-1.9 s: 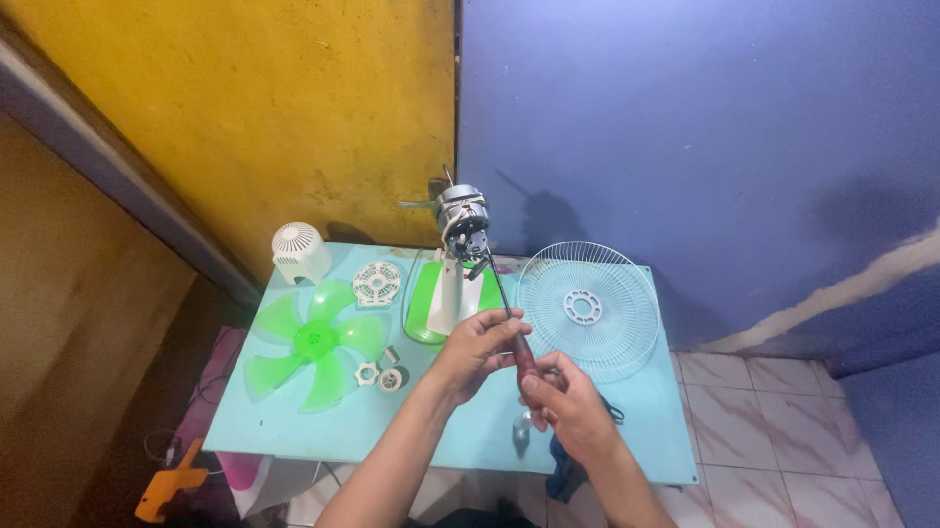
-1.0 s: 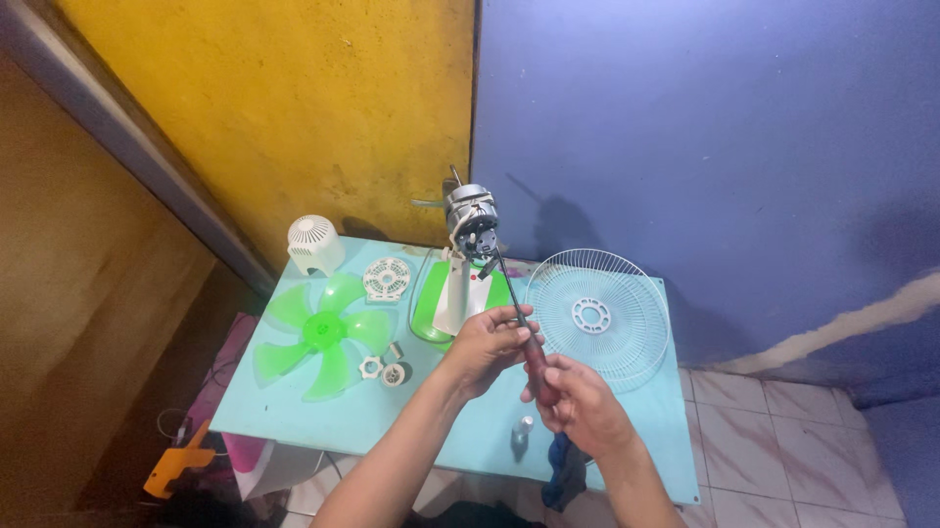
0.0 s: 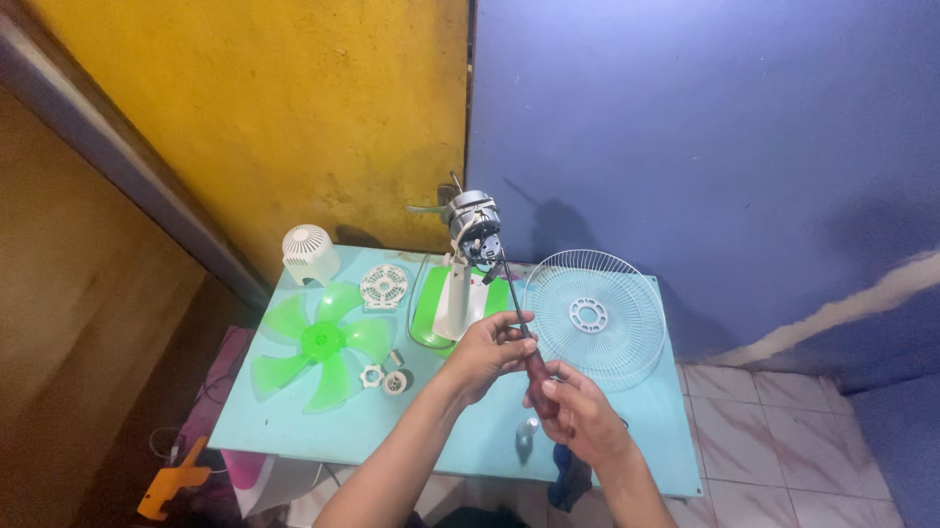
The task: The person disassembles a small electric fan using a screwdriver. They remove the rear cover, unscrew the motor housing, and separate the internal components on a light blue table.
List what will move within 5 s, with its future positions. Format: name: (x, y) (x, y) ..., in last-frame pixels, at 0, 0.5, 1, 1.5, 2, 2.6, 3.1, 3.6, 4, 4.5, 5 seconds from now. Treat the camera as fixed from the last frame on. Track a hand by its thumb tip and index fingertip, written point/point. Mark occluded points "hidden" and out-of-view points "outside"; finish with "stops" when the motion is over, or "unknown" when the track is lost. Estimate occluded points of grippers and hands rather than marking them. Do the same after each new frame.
red-handled screwdriver: (526, 334) (499, 358) (485, 349) (482, 345) (482, 343) (482, 342) (478, 339) (478, 340) (479, 339) (473, 339) (471, 338)
left hand: (532, 344)/(533, 318) (501, 357)/(509, 350) (484, 341)/(497, 333) (483, 334)/(494, 329) (483, 332)/(494, 326) (482, 332)/(494, 326) (480, 327)/(487, 315) (478, 327)/(489, 314) (477, 331)/(492, 315) (476, 339)/(485, 315) (475, 337)/(478, 317)
right hand: (551, 383)/(539, 374) (518, 422)/(513, 407) (503, 401)/(495, 396) (502, 395)/(493, 390) (503, 393)/(490, 387) (505, 391)/(489, 388) (506, 383)/(488, 381) (495, 387)/(492, 386) (477, 398)/(492, 386) (500, 385)/(485, 391) (484, 395)/(488, 390)

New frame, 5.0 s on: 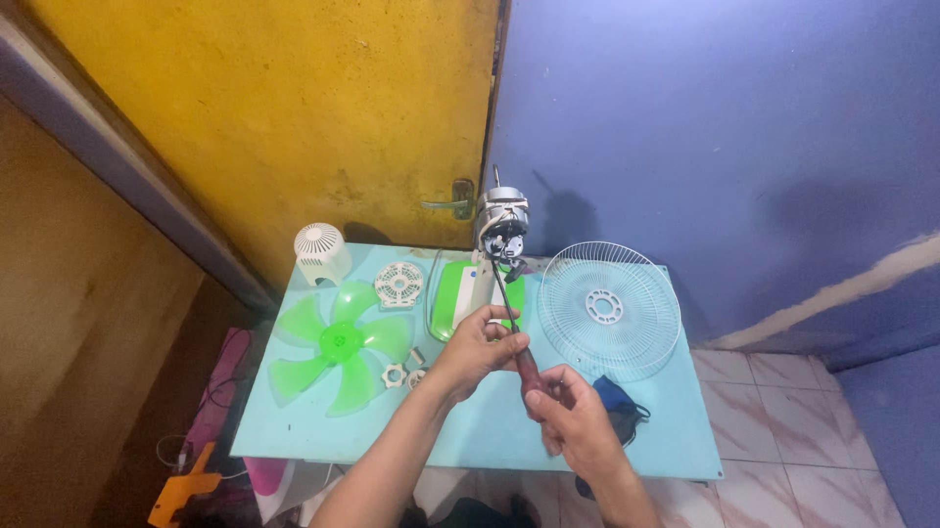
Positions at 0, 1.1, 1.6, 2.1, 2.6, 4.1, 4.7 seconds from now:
left hand: (525, 336)/(520, 314) (534, 343)/(536, 317) (533, 340)/(535, 312) (527, 340)/(520, 309) (521, 340)/(511, 307) stops
right hand: (535, 393)/(536, 387) (557, 386)/(539, 382) (554, 386)/(532, 379) (540, 393)/(524, 384) (524, 396)/(518, 390) (527, 391)/(510, 380) (538, 312)/(541, 304)

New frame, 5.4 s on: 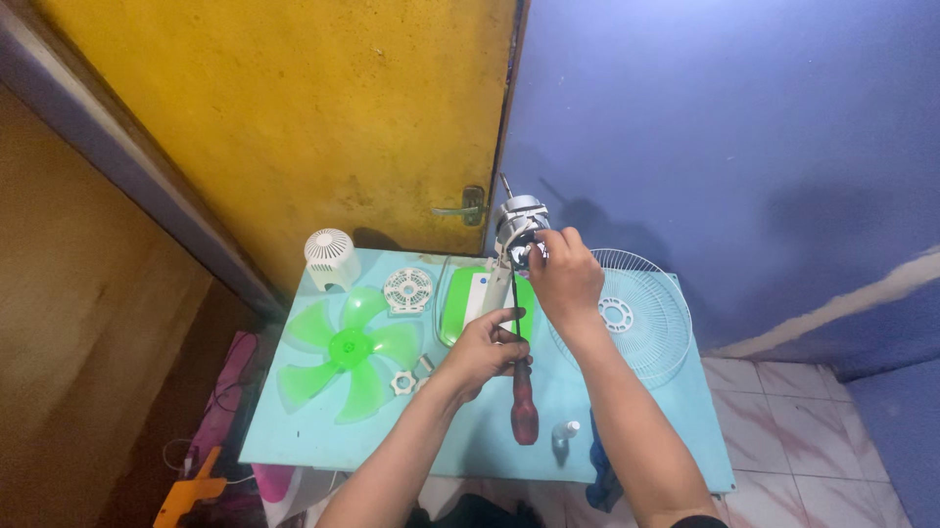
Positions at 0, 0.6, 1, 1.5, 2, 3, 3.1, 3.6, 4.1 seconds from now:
right hand: (533, 248)/(540, 238) (534, 245)/(543, 247) (539, 260)/(549, 262) (529, 371)/(531, 373) (527, 385)/(529, 385) (553, 257)/(547, 267) (552, 258)/(545, 266) (557, 270)/(554, 272) (535, 379)/(538, 377)

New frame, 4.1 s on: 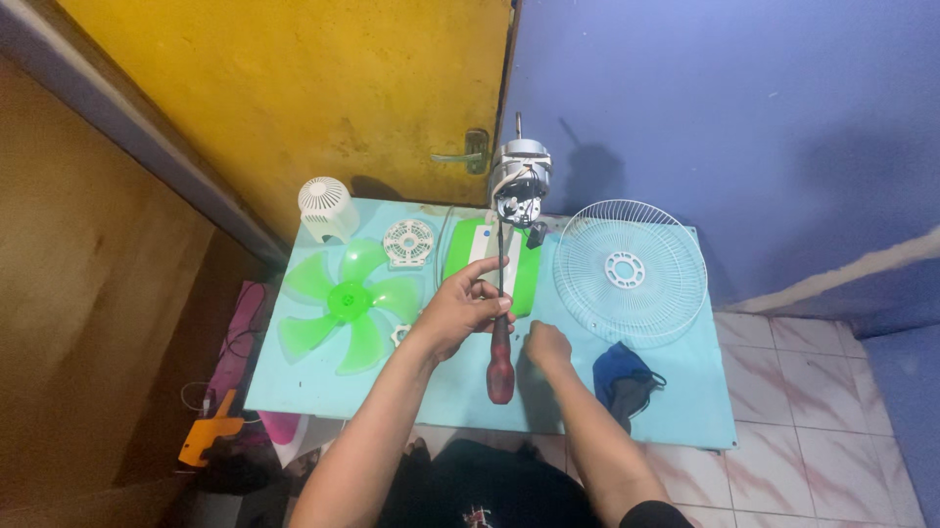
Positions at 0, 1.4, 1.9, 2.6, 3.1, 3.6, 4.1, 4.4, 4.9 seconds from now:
right hand: (529, 336)/(533, 334) (525, 363)/(497, 358) (514, 377)/(494, 364) (525, 382)/(499, 362) (513, 379)/(498, 355) (534, 377)/(505, 353) (530, 375)/(511, 349) (532, 375)/(507, 353) (523, 374)/(506, 347)

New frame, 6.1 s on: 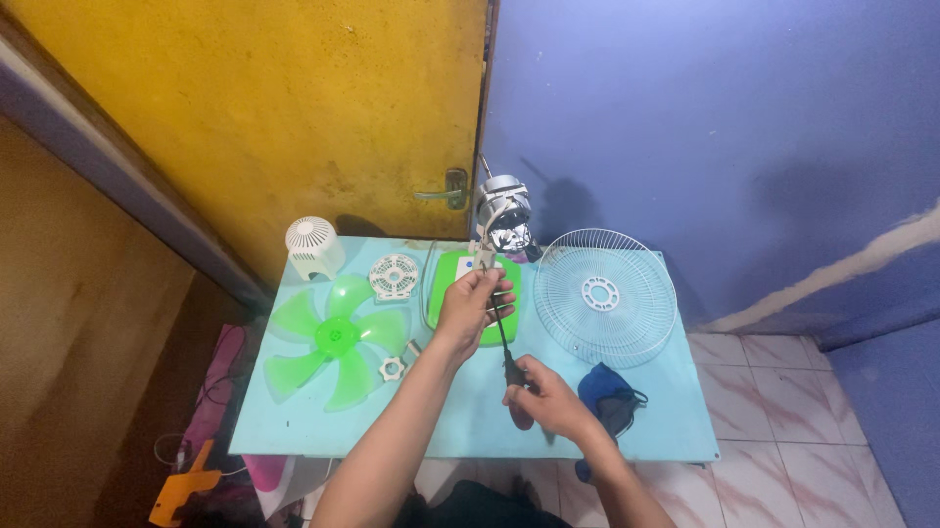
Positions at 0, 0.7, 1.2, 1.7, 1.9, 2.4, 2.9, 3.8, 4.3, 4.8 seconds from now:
left hand: (489, 273)/(501, 278) (466, 251)/(467, 243) (470, 245)/(472, 243) (474, 242)/(473, 244) (474, 243)/(475, 244) (477, 247)/(478, 243) (479, 250)/(476, 243) stops
right hand: (508, 391)/(508, 383) (486, 267)/(487, 256) (487, 253)/(485, 249) (485, 246)/(485, 247) (488, 244)/(484, 247) (490, 245)/(485, 248) (495, 245)/(490, 250) (489, 252)/(487, 250) stops

